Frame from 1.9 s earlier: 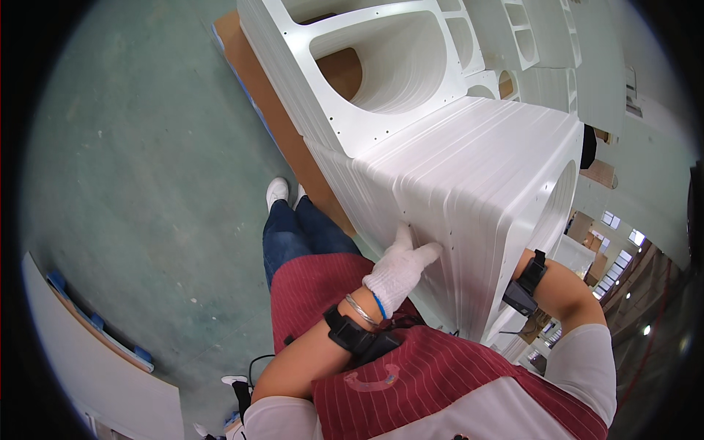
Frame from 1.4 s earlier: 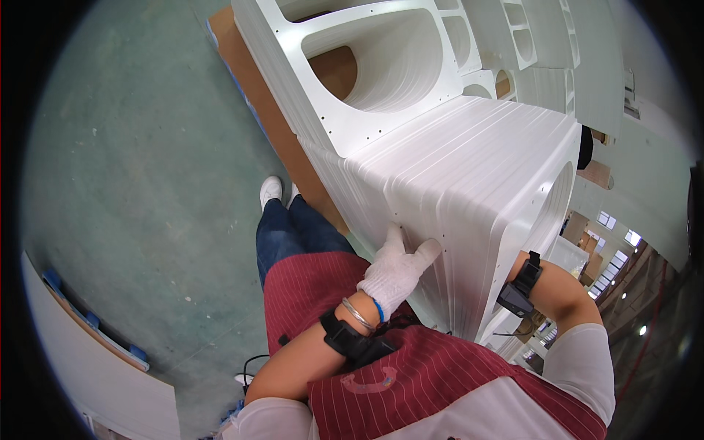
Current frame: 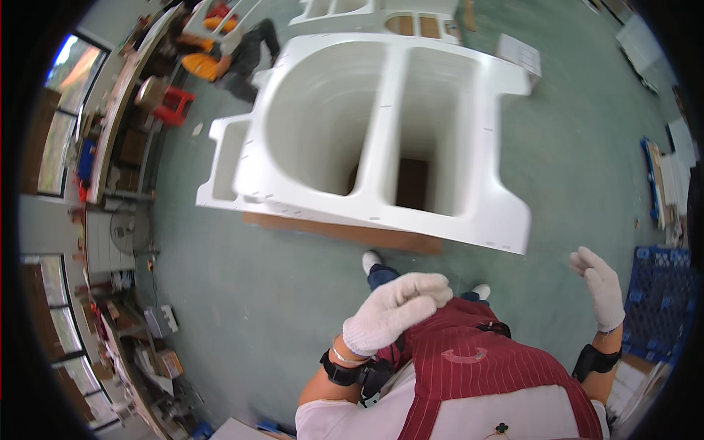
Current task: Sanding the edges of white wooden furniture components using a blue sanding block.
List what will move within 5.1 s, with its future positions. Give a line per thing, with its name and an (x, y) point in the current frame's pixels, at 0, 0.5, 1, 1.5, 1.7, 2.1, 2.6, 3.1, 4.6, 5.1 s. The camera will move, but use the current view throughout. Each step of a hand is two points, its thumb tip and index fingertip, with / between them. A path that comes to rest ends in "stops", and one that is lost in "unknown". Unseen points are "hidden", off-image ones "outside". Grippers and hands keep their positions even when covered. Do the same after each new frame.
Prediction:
blue sanding block: hidden (446, 23) (446, 23) (446, 23) (446, 23) (446, 23) (446, 23) (448, 25) (326, 48) (317, 59)
left hand: (431, 303)/(443, 283) (612, 264)/(602, 254) (611, 107)/(600, 108) (559, 32)/(550, 34) (532, 15)/(522, 19) (490, 3)/(491, 9) (475, 29)/(485, 28) (461, 24)/(472, 24) (385, 60)/(386, 71) (395, 60)/(394, 72)
right hand: (586, 275)/(580, 253) (633, 296)/(630, 286) (643, 179)/(638, 179) (602, 62)/(599, 65) (550, 16)/(549, 20) (509, 6)/(513, 11) (461, 18)/(465, 23) (448, 25)/(452, 28) (327, 50)/(325, 47) (319, 60)/(316, 58)

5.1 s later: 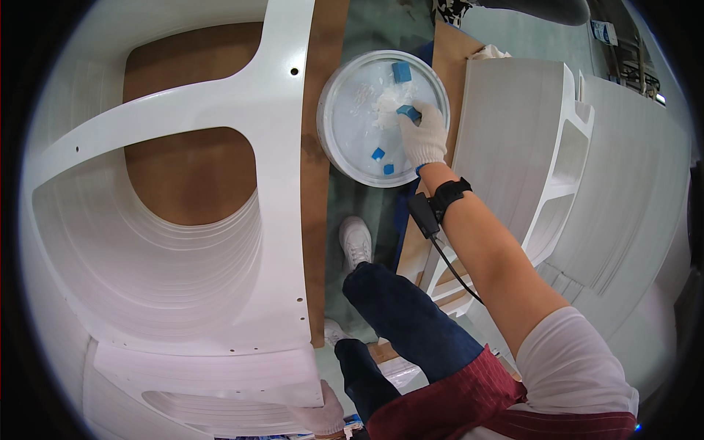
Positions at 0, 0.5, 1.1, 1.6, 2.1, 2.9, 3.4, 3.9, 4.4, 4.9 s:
blue sanding block: (408, 113) (413, 114) outside hidden hidden hidden hidden hidden hidden hidden
left hand: (319, 385)/(286, 384) (323, 379)/(296, 378) (342, 417)/(278, 412) outside outside outside unknown
right hand: (403, 117)/(416, 106) (410, 117)/(418, 104) outside unknown

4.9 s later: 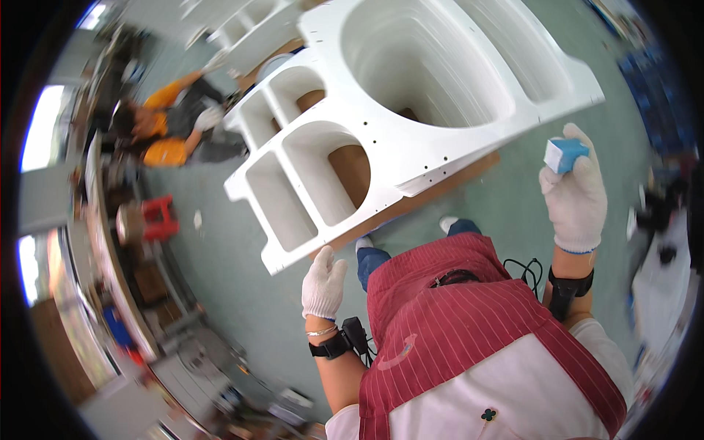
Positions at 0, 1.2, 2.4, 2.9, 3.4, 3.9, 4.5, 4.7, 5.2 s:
blue sanding block: (565, 155) (408, 215) (409, 216) (413, 217) (396, 213) (403, 210) (405, 210) (402, 215) (418, 242)
left hand: (340, 264)/(325, 251) (356, 228)/(351, 220) stops
right hand: (582, 158)/(565, 125) (398, 216)/(415, 208) (400, 219)/(414, 213) (397, 218)/(413, 212) (395, 212)/(401, 219) (396, 208)/(402, 222) (392, 213)/(404, 211) (392, 215)/(403, 211) (411, 246)/(427, 240)

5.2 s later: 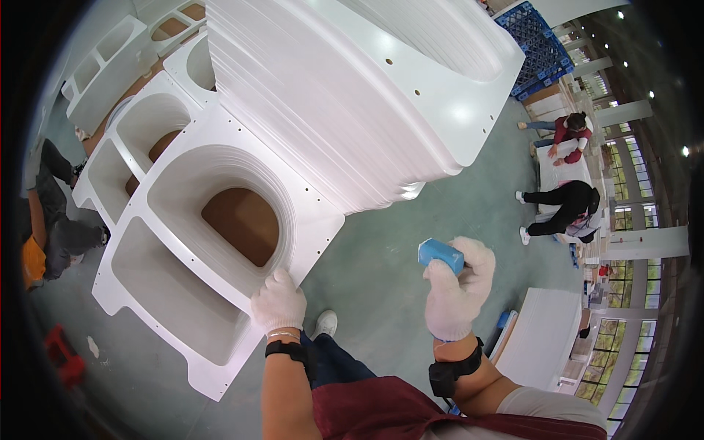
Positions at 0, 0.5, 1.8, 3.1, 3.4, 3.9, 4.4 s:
blue sanding block: (440, 257) (431, 293) (527, 237) (455, 174) (450, 170) (451, 169) (439, 164)
left hand: (289, 286)/(282, 283) (293, 283)/(283, 276) (535, 260)/(510, 185) (481, 187)/(448, 159) (477, 184)/(453, 162) (476, 184)/(451, 158) (467, 179)/(444, 155)
right hand: (429, 268)/(456, 246) (440, 297)/(440, 271) (562, 194)/(519, 209) (441, 83)/(422, 98) (441, 84)/(421, 100) (432, 59)/(417, 81) (432, 77)/(418, 87)

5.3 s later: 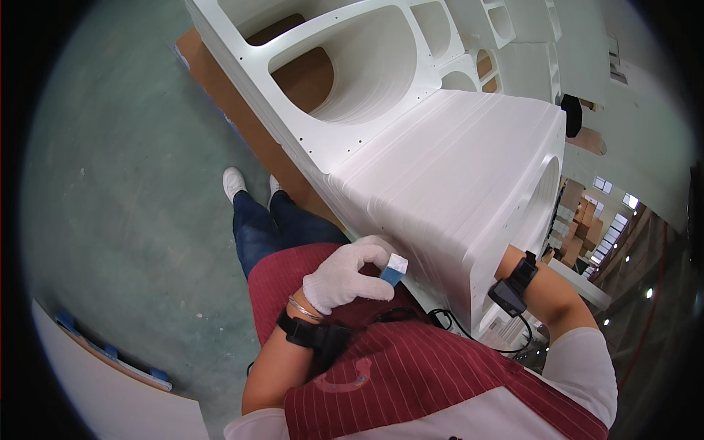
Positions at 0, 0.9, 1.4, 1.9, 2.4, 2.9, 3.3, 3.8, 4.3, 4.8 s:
blue sanding block: (394, 271) (381, 253) (446, 326) (408, 320) (479, 243) (493, 251) (509, 251) (509, 260) (502, 153) (555, 306)
left hand: (389, 294)/(391, 276) (379, 276)/(386, 254) (427, 353)/(449, 332) (409, 361)/(443, 310) (476, 280)/(481, 242) (490, 274)/(485, 256) (509, 271)/(498, 261) (496, 282)/(505, 265) (509, 174)/(502, 146) (539, 348)/(544, 298)
right hand: (453, 263)/(444, 252) (453, 263)/(445, 253) (501, 258)/(468, 251) (481, 261)/(472, 222) (499, 208)/(498, 180) (507, 193)/(493, 179) (513, 194)/(491, 183) (515, 194)/(495, 178) (517, 223)/(515, 206) (553, 350)/(555, 280)

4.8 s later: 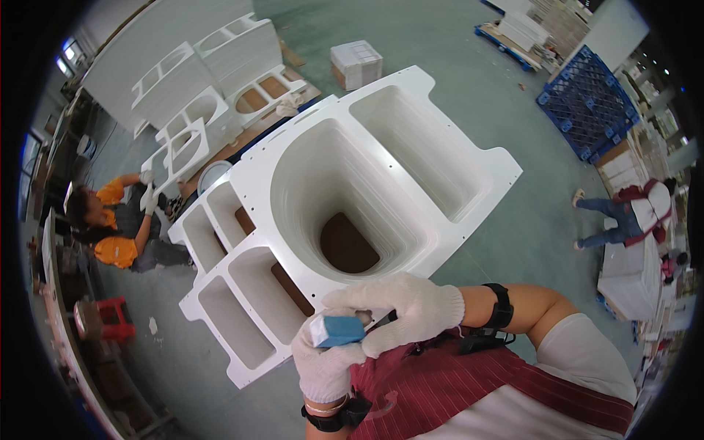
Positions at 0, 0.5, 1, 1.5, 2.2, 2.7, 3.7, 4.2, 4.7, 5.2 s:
blue sanding block: (338, 330) (326, 261) (332, 236) (330, 243) (327, 245) (336, 231) (484, 305) (533, 389) (538, 384) (547, 358)
left hand: (371, 345)/(347, 312) (329, 314)/(326, 304) (326, 279)/(309, 255) (324, 271)/(312, 255) (336, 279)/(320, 265) (266, 171)/(249, 161) (396, 303)/(379, 261) (372, 244)/(351, 230) (458, 235)/(434, 192) (454, 206)/(437, 184)
right hand: (364, 349)/(331, 304) (331, 270)/(317, 260) (326, 240)/(337, 224) (323, 238)/(336, 241) (321, 241)/(333, 242) (333, 233)/(337, 220) (489, 311)/(482, 301) (534, 393)/(527, 392) (539, 388)/(534, 385) (549, 360)/(543, 357)

